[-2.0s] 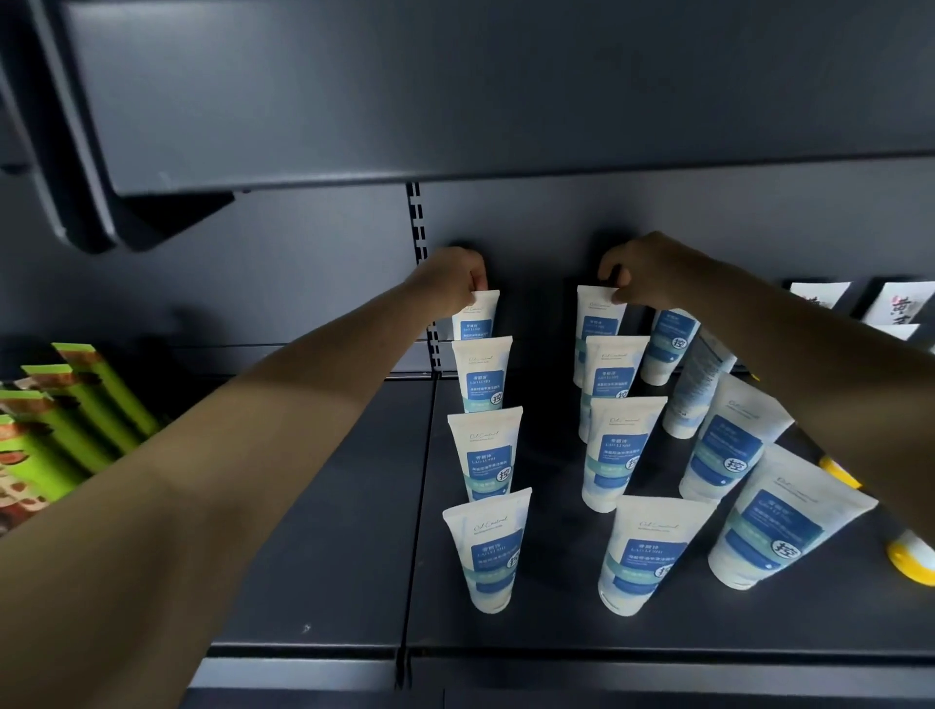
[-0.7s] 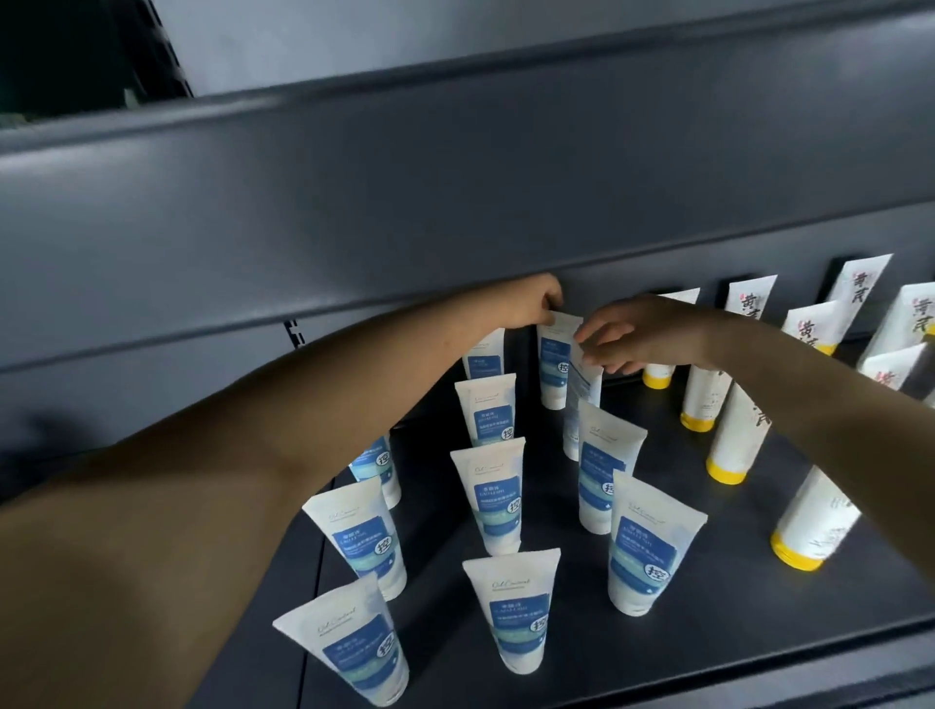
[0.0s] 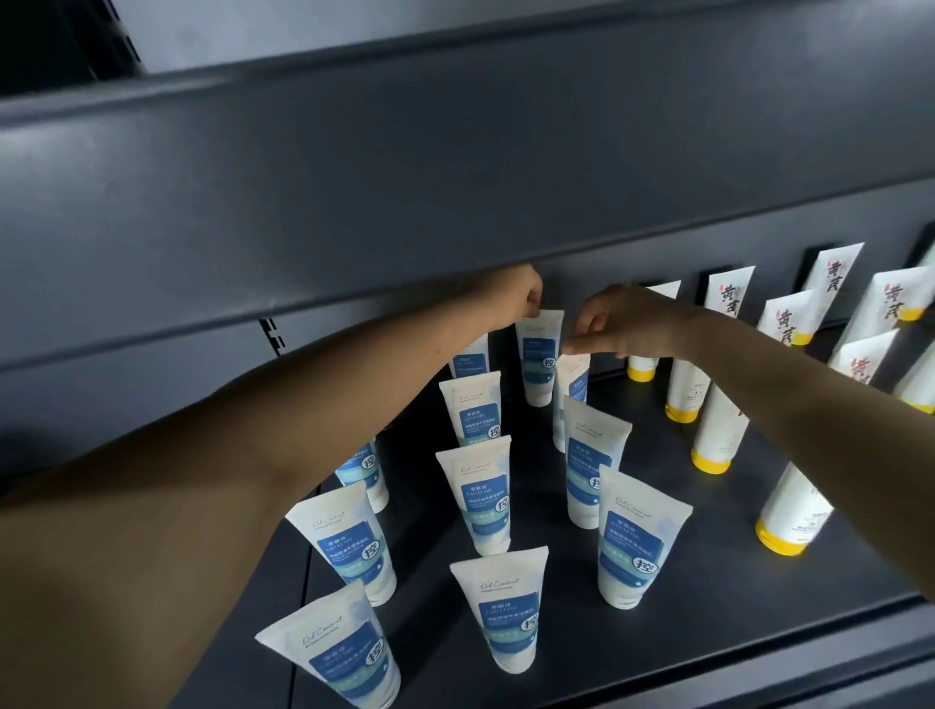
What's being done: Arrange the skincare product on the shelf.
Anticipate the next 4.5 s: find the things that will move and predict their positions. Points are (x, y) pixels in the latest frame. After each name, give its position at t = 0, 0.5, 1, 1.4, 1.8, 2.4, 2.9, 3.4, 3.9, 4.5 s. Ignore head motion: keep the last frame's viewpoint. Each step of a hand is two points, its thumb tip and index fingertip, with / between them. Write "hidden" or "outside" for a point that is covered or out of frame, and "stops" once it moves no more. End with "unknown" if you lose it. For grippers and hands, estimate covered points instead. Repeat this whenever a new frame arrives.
white and blue cleanser tube: (570, 398) (571, 388) (564, 386) (563, 397) (561, 425) stops
white and blue cleanser tube: (592, 463) (592, 463) (592, 463) (592, 463) (592, 463) (592, 468) (606, 478) stops
white and blue cleanser tube: (634, 541) (634, 541) (634, 541) (634, 541) (634, 541) (633, 537) (651, 552) (666, 563) (661, 564) (674, 573)
left hand: (537, 304)/(533, 302) (538, 309)/(538, 309) (533, 312)/(533, 308) (519, 301)/(521, 293) (551, 354)/(560, 339) (595, 420)/(596, 411) (618, 426)/(615, 417) (608, 431)/(606, 420) (612, 424)/(609, 415) (527, 433)/(538, 412)
right hand: (560, 349)/(576, 345) (583, 351)/(577, 349) (576, 344)/(571, 341) (577, 356)/(570, 347) (634, 377)/(624, 375) (647, 508)/(626, 478) (670, 519)/(637, 486) (687, 532)/(660, 516) (682, 539)/(654, 518) (648, 539)/(616, 501)

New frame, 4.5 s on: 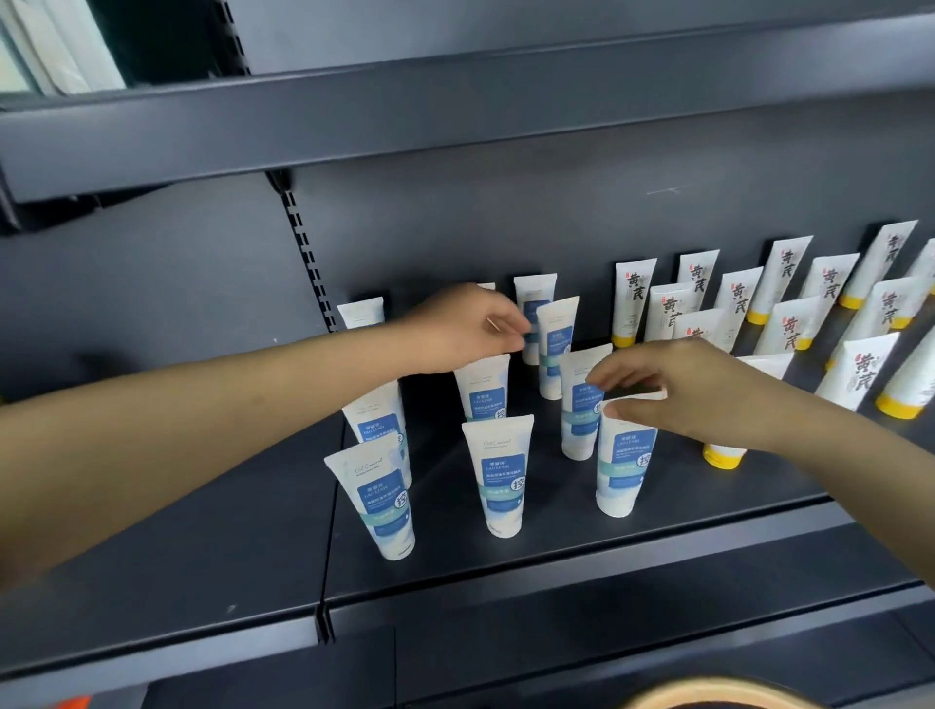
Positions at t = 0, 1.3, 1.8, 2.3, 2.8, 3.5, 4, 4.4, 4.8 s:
left hand: (522, 340)/(531, 330) (361, 400)/(369, 386) (373, 404)/(381, 394) (377, 403)/(385, 393) (368, 345)/(370, 319) (371, 304)/(369, 279) (378, 311)/(379, 297) (378, 313)/(377, 301) (374, 322)/(377, 310)
right hand: (605, 410)/(584, 386) (476, 364)/(468, 350) (486, 366)/(480, 357) (491, 369)/(484, 359) (485, 324)/(474, 305) (480, 296)/(473, 278) (479, 299)/(474, 291) stops

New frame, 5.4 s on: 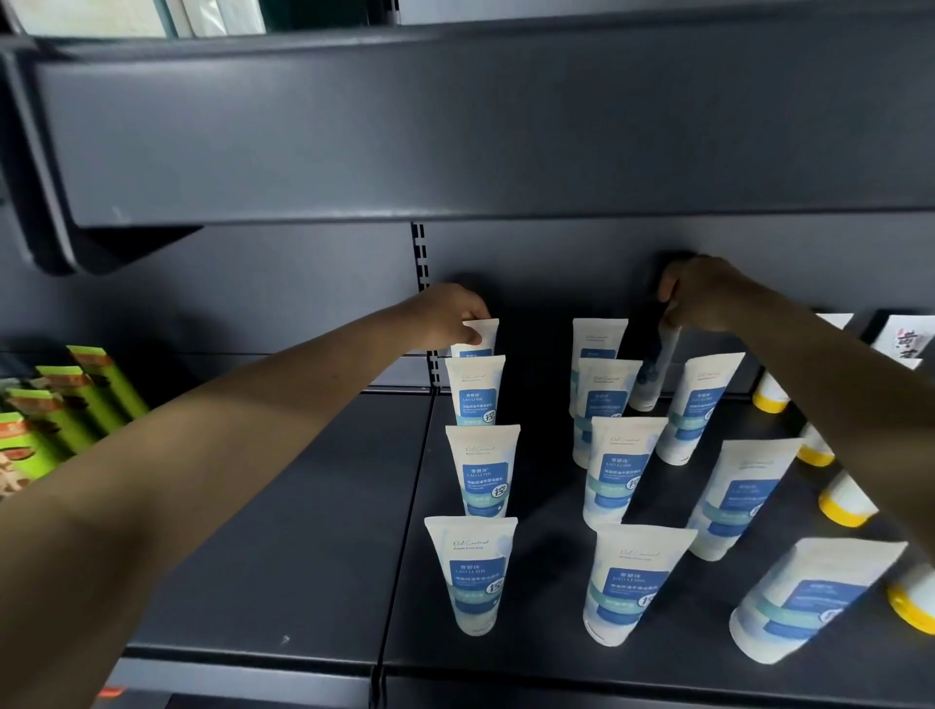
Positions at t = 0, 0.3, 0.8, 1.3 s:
white and blue cleanser tube: (656, 363) (652, 355) (672, 365) (681, 366)
right hand: (667, 328)/(666, 300) (669, 333)/(670, 322) (690, 320)/(678, 308) (703, 323)/(689, 310)

